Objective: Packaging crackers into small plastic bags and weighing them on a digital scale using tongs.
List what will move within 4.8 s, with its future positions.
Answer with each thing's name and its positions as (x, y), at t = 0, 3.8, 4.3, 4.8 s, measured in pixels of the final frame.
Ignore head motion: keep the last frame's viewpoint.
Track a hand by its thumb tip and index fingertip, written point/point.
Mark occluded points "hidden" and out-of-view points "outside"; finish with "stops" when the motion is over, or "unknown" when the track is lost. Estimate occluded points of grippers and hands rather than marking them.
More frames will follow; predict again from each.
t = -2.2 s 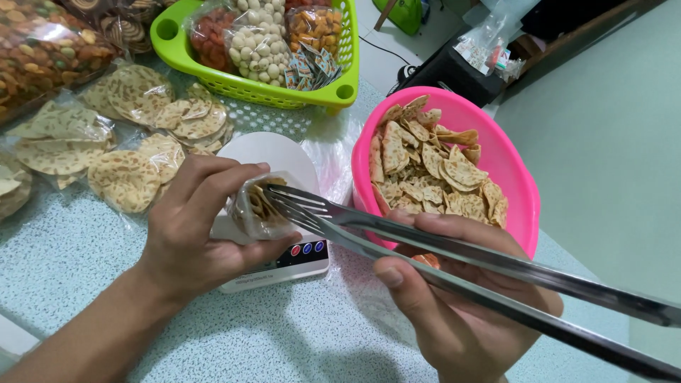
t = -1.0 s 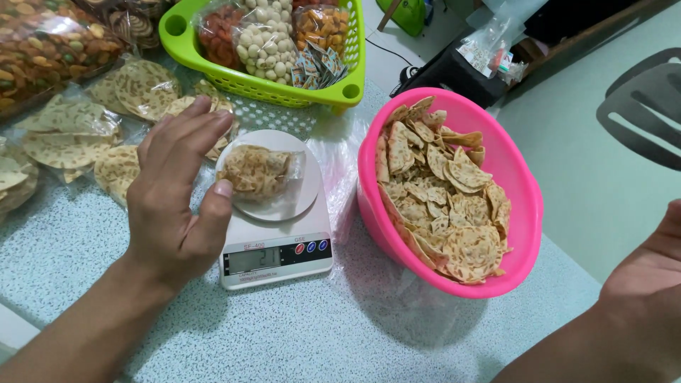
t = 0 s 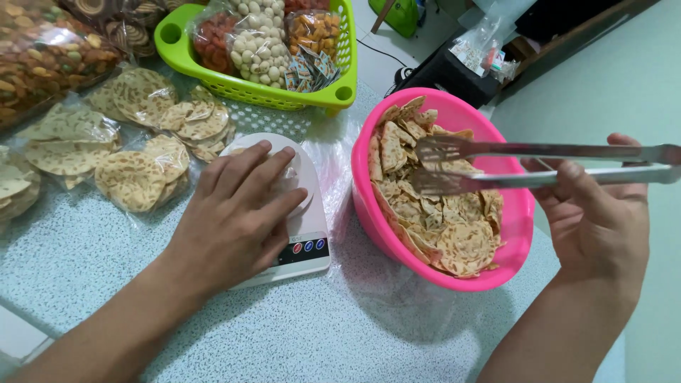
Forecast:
metal tongs: (548, 165) (507, 179) stops
small clear bag of crackers: (268, 183) hidden hidden (285, 325)
left hand: (287, 222)/(300, 197) (275, 313)/(280, 322) (272, 314)/(269, 332) unknown

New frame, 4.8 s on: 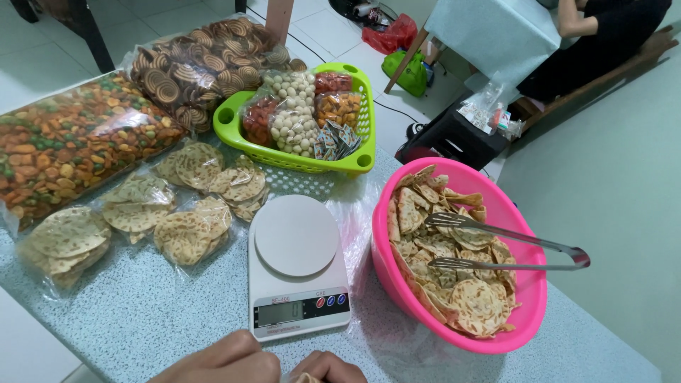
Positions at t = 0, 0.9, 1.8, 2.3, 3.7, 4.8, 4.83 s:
small clear bag of crackers: (305, 379) (294, 380) (313, 374) (322, 371) (323, 374) (319, 355) (319, 353)
right hand: (291, 373)/outside (295, 374)/(295, 373) (299, 382)/outside (325, 379)/(308, 366) (350, 336)/(347, 334) (338, 346)/(334, 329) (337, 347)/(334, 327)

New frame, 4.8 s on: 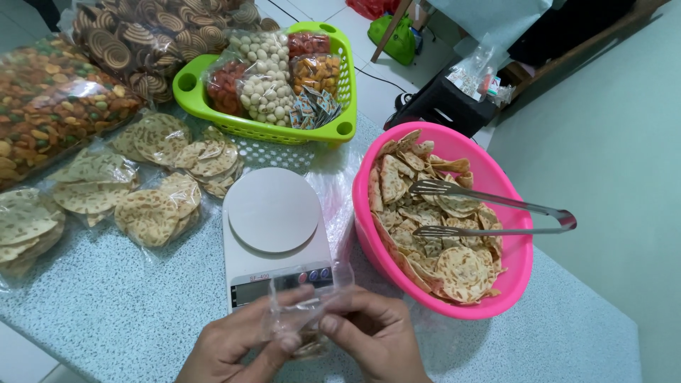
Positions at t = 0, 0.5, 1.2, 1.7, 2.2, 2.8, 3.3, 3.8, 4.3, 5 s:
small clear bag of crackers: (304, 330) (304, 353) (309, 368) (308, 362) (307, 357) (298, 343) (295, 354) (294, 346) (310, 334) (303, 324)
left hand: (297, 340)/(317, 309) (263, 367)/(276, 343) (317, 365)/outside outside (294, 365)/(300, 351) (311, 378)/(312, 312) outside/(319, 315) outside/(317, 310) (283, 339)/(301, 318) (274, 338)/(290, 321)
right hand: (323, 323)/(320, 302) (331, 337)/(335, 323) (319, 380)/outside (363, 350)/(379, 363) (461, 352)/(434, 321) (331, 327)/(330, 314) (348, 341)/(344, 295) (354, 350)/(348, 267) (338, 326)/(322, 305) (350, 310)/(328, 318)

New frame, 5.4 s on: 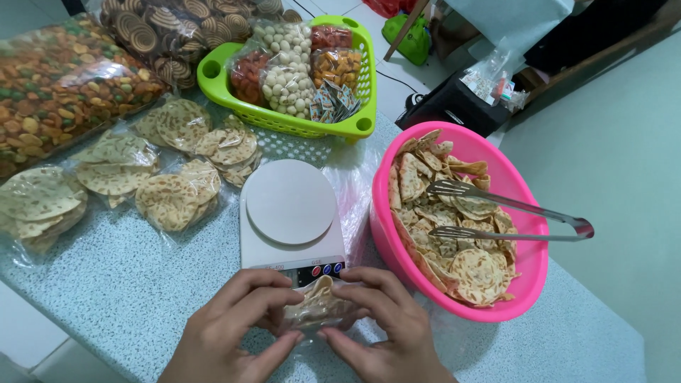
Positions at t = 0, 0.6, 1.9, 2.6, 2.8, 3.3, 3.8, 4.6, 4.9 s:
small clear bag of crackers: (315, 305) (326, 344) (118, 265) (116, 253) stops
left hand: (298, 331)/(301, 302) (310, 354)/(324, 327) (134, 298)/(101, 271) (201, 235)/(167, 193) (279, 193)/(266, 162) (341, 187)/(347, 186) (337, 181)/(358, 166) (329, 269)/(311, 238) (314, 279)/(261, 216)
right hand: (321, 330)/(335, 291) (337, 339)/(334, 307) (296, 353)/(304, 317) (295, 365)/(296, 347) (306, 361)/(298, 350) (320, 358)/(294, 352) (325, 358)/(298, 350) (343, 341)/(384, 260) (350, 306)/(343, 301)

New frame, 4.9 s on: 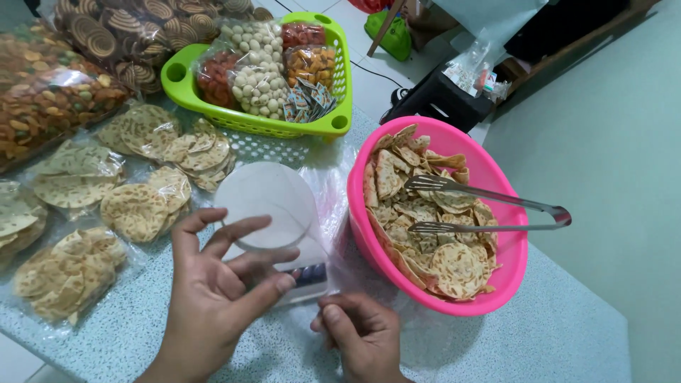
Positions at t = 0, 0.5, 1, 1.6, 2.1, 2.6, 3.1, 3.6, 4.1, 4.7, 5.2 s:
empty clear plastic bag: (282, 250) (274, 269) (292, 259) (292, 261) (305, 268) (297, 265) (322, 258) (301, 269) (309, 245) (300, 255) (311, 284)
left hand: (286, 285)/(229, 223) (217, 232)/(189, 210) (321, 322)/(299, 306) (322, 320)/(311, 317) (308, 318)/(307, 299) (313, 316)/(289, 337) (319, 314)/(314, 315) (295, 291)/(305, 281) (293, 321)/(312, 283) (307, 311)/(309, 287) (308, 328)/(305, 328)
right hand: (329, 308)/(323, 304) (332, 309)/(323, 305) (334, 307)/(334, 310) (326, 321)/(337, 318) (311, 327)/(325, 331) (319, 317)/(336, 323) (327, 318)/(326, 308) (320, 305)/(313, 294) (337, 303)/(330, 300) (337, 309)/(325, 307) (328, 344)/(337, 314)

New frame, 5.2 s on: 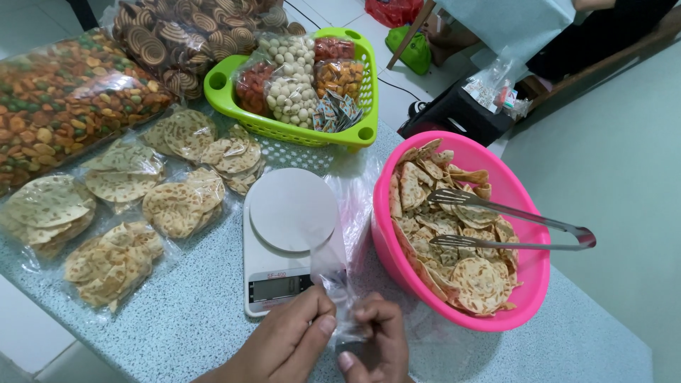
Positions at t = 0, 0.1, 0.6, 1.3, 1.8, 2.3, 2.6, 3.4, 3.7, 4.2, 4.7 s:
empty clear plastic bag: (335, 287) (337, 298) (333, 277) (351, 265) (334, 290) (337, 283) (336, 284) (328, 295) (339, 291) (333, 290) (326, 275)
left hand: (333, 330)/(329, 330) (329, 351)/(321, 338) (328, 322)/(309, 316) (330, 315)/(322, 306) (322, 311)/(311, 319) (318, 302)/(284, 328) (334, 309)/(332, 303) (326, 308)/(290, 327) (338, 315)/(338, 311) (324, 315)/(306, 317) (317, 310)/(304, 310)
right hand: (350, 347)/(358, 319) (344, 343)/(366, 334) (341, 323)/(369, 335) (346, 311)/(354, 312) (351, 307)/(342, 304) (330, 306)/(364, 324) (344, 308)/(350, 305) (337, 308)/(363, 325) (342, 313)/(344, 305) (344, 320)/(369, 330) (351, 303)/(361, 303)

